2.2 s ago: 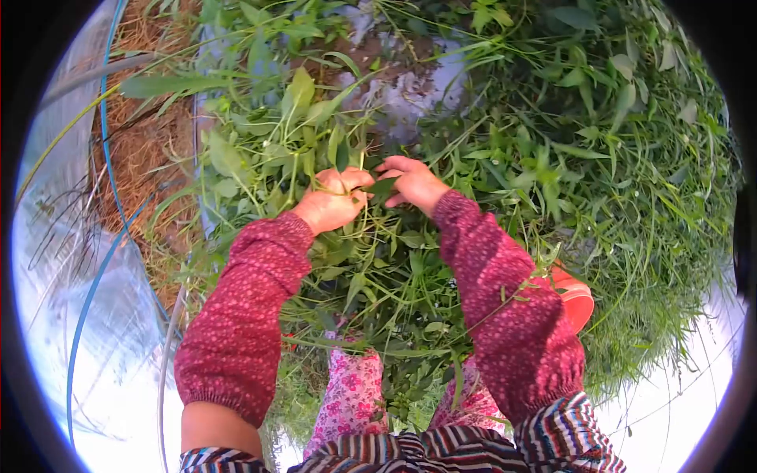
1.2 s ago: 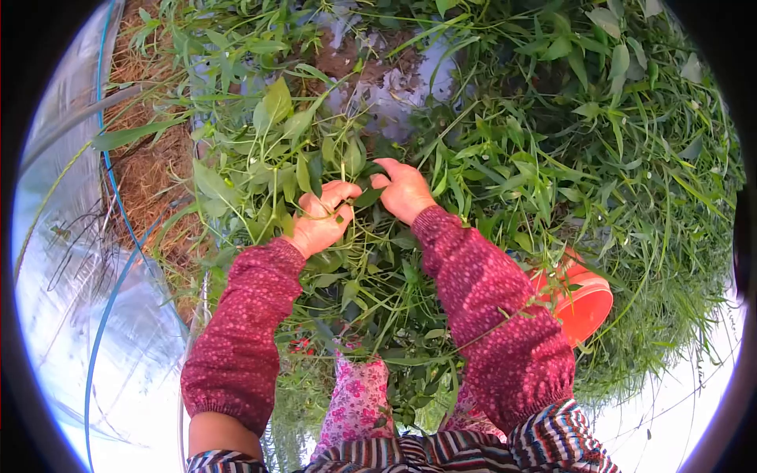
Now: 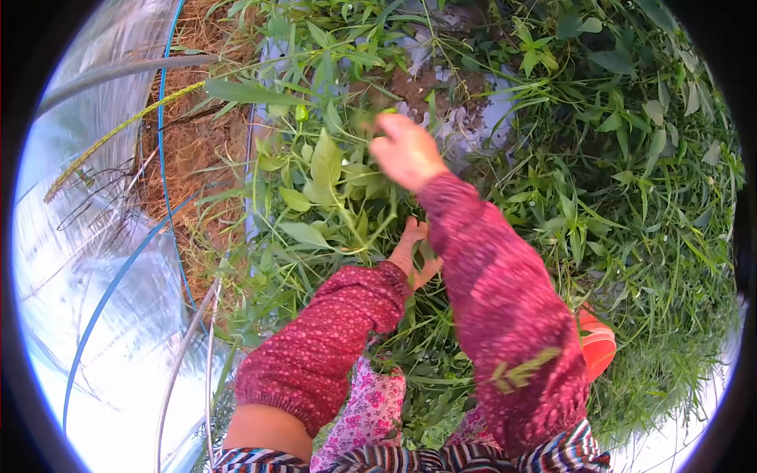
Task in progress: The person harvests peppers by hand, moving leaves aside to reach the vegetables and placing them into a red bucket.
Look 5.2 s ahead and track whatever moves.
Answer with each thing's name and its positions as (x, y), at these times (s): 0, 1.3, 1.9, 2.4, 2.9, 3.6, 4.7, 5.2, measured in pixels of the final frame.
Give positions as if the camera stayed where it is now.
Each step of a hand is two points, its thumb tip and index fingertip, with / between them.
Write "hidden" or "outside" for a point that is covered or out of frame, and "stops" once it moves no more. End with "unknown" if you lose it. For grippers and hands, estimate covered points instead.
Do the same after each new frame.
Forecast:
left hand: (424, 224)/(433, 228) (390, 234)/(386, 196) (434, 248)/(429, 232) (347, 176)/(351, 172) (367, 165)/(370, 160) (321, 194)/(314, 190) (390, 221)/(389, 200) (352, 231)/(344, 233)
right hand: (384, 148)/(377, 136) (428, 220)/(411, 210) (422, 208)/(397, 194) (442, 206)/(418, 199) (435, 206)/(413, 199) (448, 239)/(424, 230) (428, 192)/(411, 188) (438, 185)/(422, 186)

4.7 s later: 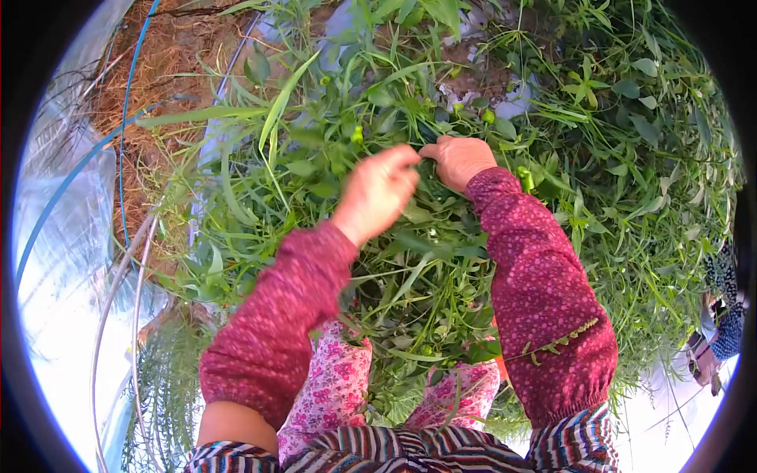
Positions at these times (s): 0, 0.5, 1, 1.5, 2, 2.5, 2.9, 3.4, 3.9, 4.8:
left hand: (411, 185)/(412, 162) (349, 182)/(337, 182) (404, 223)/(394, 221) (485, 198)/(475, 190) (500, 185)/(495, 180) (354, 149)/(357, 126) (547, 205)/(548, 199) (544, 222)/(573, 222) (597, 325)/(609, 315) (616, 196)/(623, 190)
right hand: (445, 165)/(424, 154) (456, 161)/(436, 156) (462, 161)/(446, 158) (487, 139)/(476, 131) (534, 139)/(526, 121) (379, 213)/(392, 181) (433, 282)/(436, 248) (553, 290)/(553, 273) (582, 289)/(581, 272) (604, 280)/(605, 268)

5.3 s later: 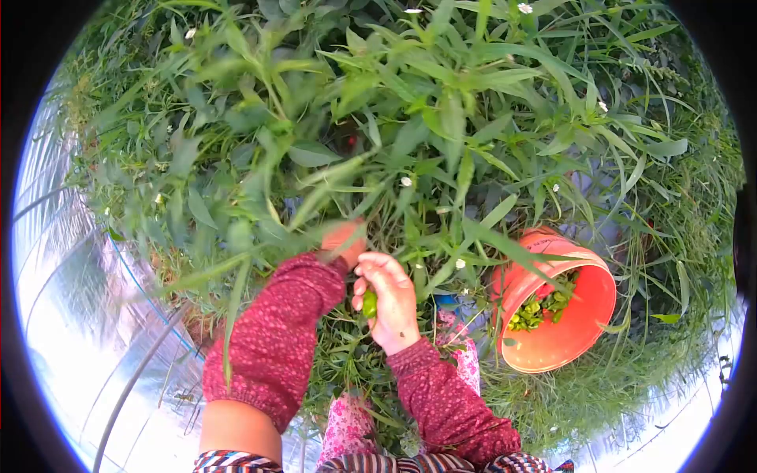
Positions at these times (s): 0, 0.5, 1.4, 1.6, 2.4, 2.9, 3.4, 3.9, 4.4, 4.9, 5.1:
handful of green peppers: (369, 304) hidden hidden hidden (407, 307) (416, 313) (390, 321) (365, 328) (341, 335) stops
plump green pepper: hidden hidden hidden hidden hidden hidden hidden hidden hidden (279, 288) (299, 262)
left hand: (359, 236)/(354, 231) (399, 259)/(396, 252) (412, 181)/(415, 168) (428, 188)/(433, 178) (281, 94)/(290, 107) (269, 154)/(276, 159) (266, 103)/(265, 107) (198, 119)/(211, 114) (174, 141)/(191, 144) (262, 270)/(267, 275) (308, 311)/(309, 307)
right hand: (364, 268)/(360, 256) (466, 124)/(479, 105) (516, 190)/(518, 168) (456, 171)/(454, 138) (398, 269)/(390, 260) (404, 276)/(396, 268) (400, 291)/(392, 284) (327, 305)/(320, 299) (326, 302)/(318, 295) (331, 296)/(321, 289) (332, 293)/(323, 280)

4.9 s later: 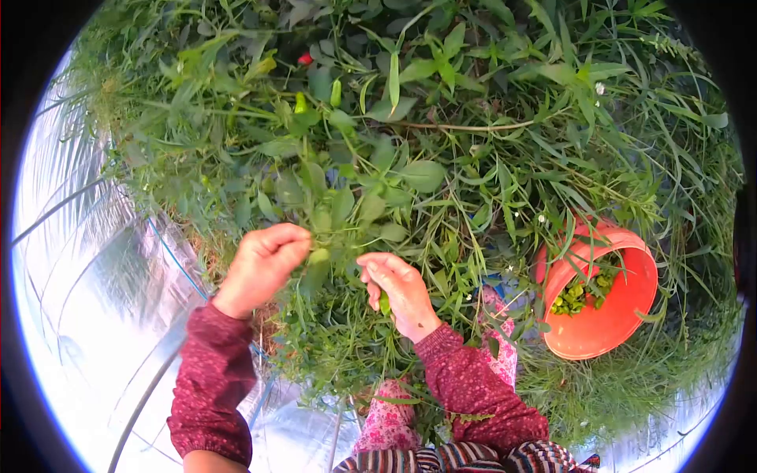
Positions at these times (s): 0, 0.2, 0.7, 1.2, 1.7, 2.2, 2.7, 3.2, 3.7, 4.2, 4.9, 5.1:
handful of green peppers: (384, 304) (385, 305) hidden hidden hidden hidden hidden (403, 290) hidden hidden (550, 299) (590, 312)
plump green pepper: (317, 257) (339, 231) (391, 262) (381, 273) (301, 232) (297, 228) (293, 224) (289, 221) hidden hidden hidden hidden
slender green pepper: hidden hidden hidden hidden hidden hidden hidden (313, 209) (402, 250) (463, 277) (534, 308) (581, 318)
left hand: (300, 238)/(305, 244) (347, 281)/(348, 278) (364, 298)/(368, 281) (372, 284)/(377, 258) (323, 197)/(336, 193) (320, 110)/(317, 114) (318, 106)/(319, 112) (309, 188)/(315, 194) (418, 300)/(402, 263) (466, 369)/(451, 311) (470, 221)/(475, 208) (443, 192)/(442, 182)
right hand: (371, 266)/(362, 260) (373, 263)/(364, 251) (375, 265)/(374, 264) (375, 276)/(374, 267) (360, 291)/(358, 281) (371, 274)/(390, 249) (361, 285)/(376, 263) (397, 260)/(377, 241) (410, 257)/(380, 245) (447, 337)/(432, 288) (565, 299)/(560, 273) (591, 314)/(595, 290)

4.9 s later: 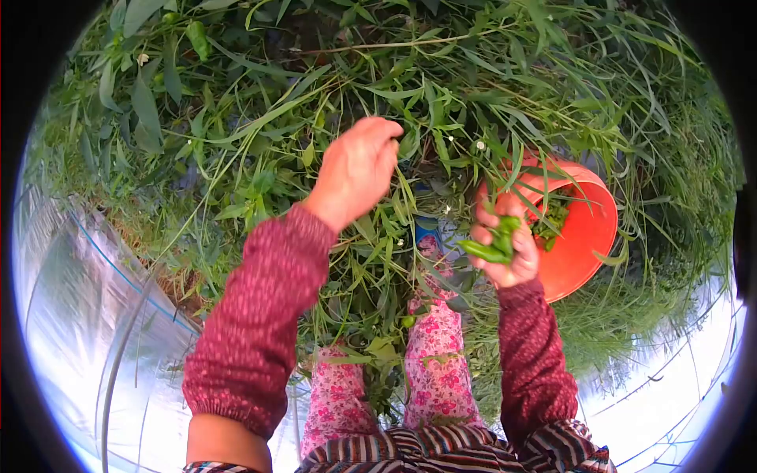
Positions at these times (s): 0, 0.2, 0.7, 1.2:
handful of green peppers: (503, 239) (548, 254) hidden hidden
slender green pepper: (483, 251) (537, 262) hidden hidden
left hand: (391, 147)/(396, 131) (360, 126)/(358, 116) (402, 148)/(402, 136) (360, 107)/(365, 87)
right hand: (522, 238)/(512, 207) (549, 256)/(551, 230) (507, 233)/(511, 219) (411, 94)/(389, 78)

